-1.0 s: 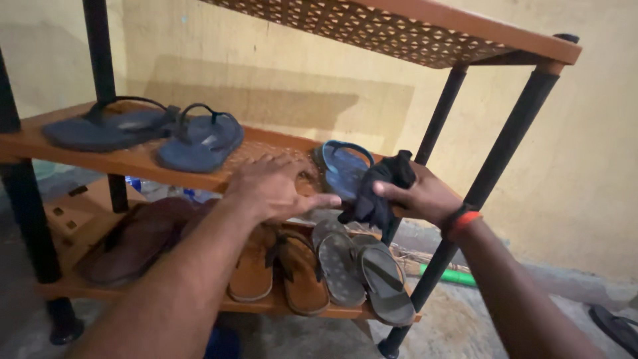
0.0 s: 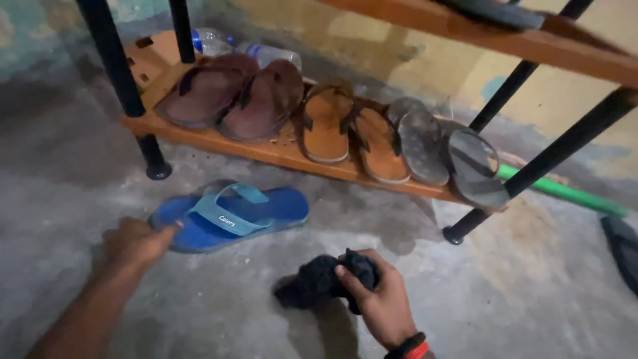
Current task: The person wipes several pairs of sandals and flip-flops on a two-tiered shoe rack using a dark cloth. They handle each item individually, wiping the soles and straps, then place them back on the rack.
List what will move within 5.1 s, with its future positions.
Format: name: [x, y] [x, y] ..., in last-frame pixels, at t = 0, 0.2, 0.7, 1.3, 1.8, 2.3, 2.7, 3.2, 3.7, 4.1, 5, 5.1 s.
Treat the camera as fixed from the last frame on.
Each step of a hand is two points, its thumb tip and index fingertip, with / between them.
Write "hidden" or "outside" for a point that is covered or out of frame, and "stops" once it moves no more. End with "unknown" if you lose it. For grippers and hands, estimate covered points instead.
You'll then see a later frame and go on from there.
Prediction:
blue flip-flop with light blue strap: [231, 216] [237, 219] [257, 218] [252, 221] [247, 208] [258, 191] [256, 190] [252, 205] [248, 204] stops
dark cloth: [327, 280] [330, 272] [432, 207] [391, 199] [350, 236] [280, 227] [288, 236] [369, 169] [369, 208] [325, 231] [382, 194] [430, 182]
left hand: [178, 229]/[128, 228] [190, 234]/[160, 229] [234, 178]/[227, 167] [233, 172]/[267, 167] [229, 175]/[244, 146] [258, 172]/[266, 154] [248, 159]/[255, 142] [233, 169]/[253, 140] [224, 159]/[243, 145] stops
right hand: [341, 271]/[343, 268] [346, 253]/[347, 257] [402, 231]/[434, 214] [362, 243]/[388, 211] [349, 254]/[353, 232] [277, 284]/[250, 249] [288, 285]/[297, 243] [341, 231]/[370, 197] [370, 235]/[395, 193] [345, 248]/[333, 223] [397, 203]/[379, 180] [431, 185]/[425, 163]

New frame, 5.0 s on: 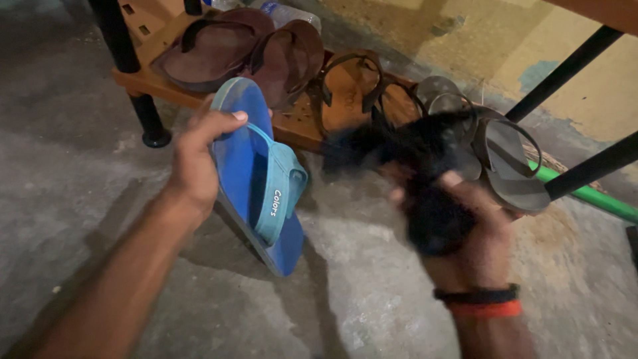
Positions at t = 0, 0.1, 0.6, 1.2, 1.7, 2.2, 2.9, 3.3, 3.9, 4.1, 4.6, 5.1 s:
blue flip-flop with light blue strap: [257, 177] [259, 177] [255, 169] [251, 174] [282, 152] [284, 179] [288, 190] [323, 174] [327, 207] [315, 199] [285, 171] [273, 155]
dark cloth: [424, 175] [487, 165] [317, 252] [316, 270] [310, 210] [309, 254] [323, 250] [348, 210] [381, 209] [377, 212] [315, 244] [293, 226]
left hand: [236, 115]/[257, 102] [236, 117]/[257, 102] [231, 113]/[257, 105] [228, 109]/[261, 107] [283, 140]/[304, 117] [269, 131]/[299, 110] [277, 143]/[298, 123] [336, 169]/[342, 131] [339, 193]/[361, 153] [312, 192]/[348, 149] [281, 126]/[290, 110] [264, 110]/[265, 109]
right hand: [445, 186]/[420, 159] [493, 168]/[479, 143] [350, 274]/[336, 260] [332, 291]/[314, 276] [302, 265]/[290, 221] [312, 265]/[303, 243] [319, 268]/[314, 252] [367, 240]/[363, 196] [364, 202]/[379, 177] [367, 205]/[362, 176] [325, 238]/[320, 212] [308, 253]/[299, 229]

